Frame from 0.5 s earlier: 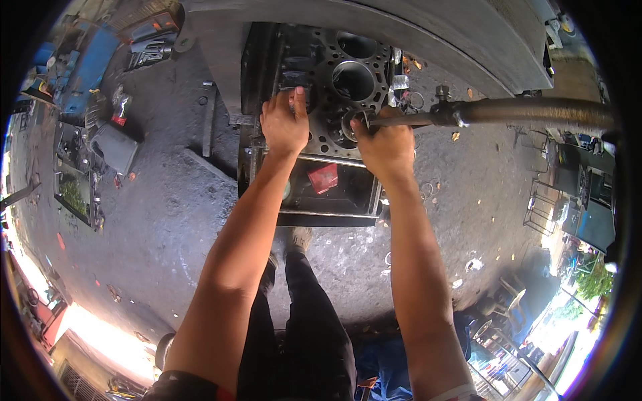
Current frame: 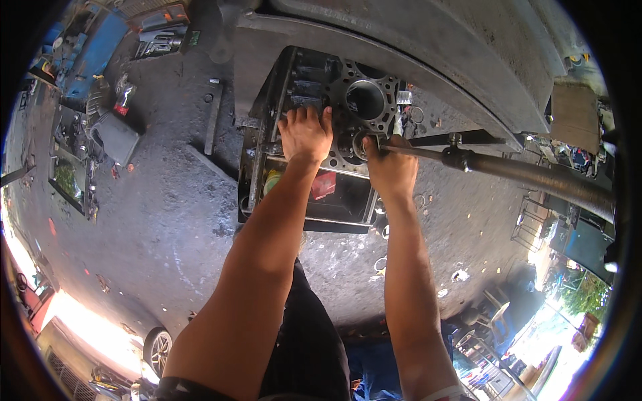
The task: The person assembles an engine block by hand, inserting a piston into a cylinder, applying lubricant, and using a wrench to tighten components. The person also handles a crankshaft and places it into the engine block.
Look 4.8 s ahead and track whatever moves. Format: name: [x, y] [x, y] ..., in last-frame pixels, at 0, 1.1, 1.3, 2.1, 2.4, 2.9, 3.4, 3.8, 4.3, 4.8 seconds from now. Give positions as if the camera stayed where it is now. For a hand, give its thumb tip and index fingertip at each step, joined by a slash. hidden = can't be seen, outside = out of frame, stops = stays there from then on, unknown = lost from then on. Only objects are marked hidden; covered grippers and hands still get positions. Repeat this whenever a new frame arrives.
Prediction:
long-shafted cylinder honing tool: [456, 158] [459, 158] [458, 159] [454, 162] [454, 162] [454, 162] [454, 162] [454, 162] [447, 156] [476, 164]
metal engine block: [343, 108] [343, 108] [343, 108] [346, 118] [341, 129] [342, 139] [339, 129] [338, 127] [348, 96] [348, 96]
left hand: [328, 109]/[312, 117] [332, 109]/[320, 118] [332, 109]/[319, 118] [327, 111]/[313, 121] [323, 113]/[309, 125] [323, 113]/[309, 127] [320, 116]/[313, 130] [321, 115]/[312, 130] [322, 111]/[312, 127] [250, 156]/[247, 151]
right hand: [367, 142]/[383, 148] [373, 144]/[390, 144] [371, 145]/[388, 145] [397, 172]/[406, 153] [407, 165]/[403, 163] [404, 165]/[395, 161] [379, 147]/[381, 159] [380, 152]/[385, 145] [361, 150]/[380, 146] [384, 151]/[400, 150]

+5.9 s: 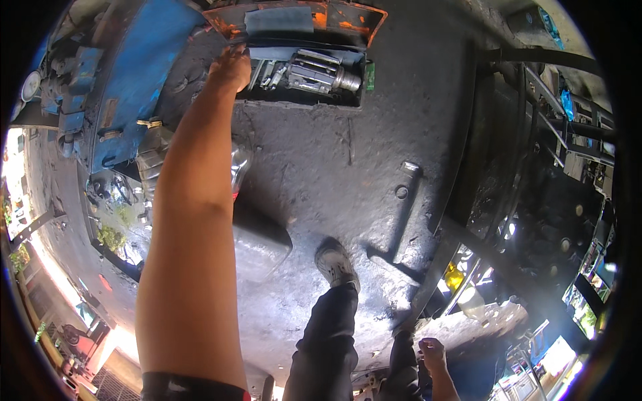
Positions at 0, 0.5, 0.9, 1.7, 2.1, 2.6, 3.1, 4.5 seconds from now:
gray sandpaper sheet: [286, 53] [242, 78] [391, 369] [466, 353] [420, 345] [364, 233] [305, 65] [297, 53]
left hand: [237, 68]/[242, 56] [199, 81]/[195, 65] [243, 341]/[231, 317] [422, 353]/[425, 340] [350, 330]/[350, 317] [292, 207]/[292, 169] [245, 73]/[240, 68] [254, 54]/[244, 55]
right hand: [419, 343]/[421, 341] [437, 356]/[440, 351] [455, 348]/[462, 342] [448, 340]/[454, 332] [450, 346]/[455, 337] [423, 242]/[420, 231] [356, 77]/[355, 70] [343, 67]/[360, 70]

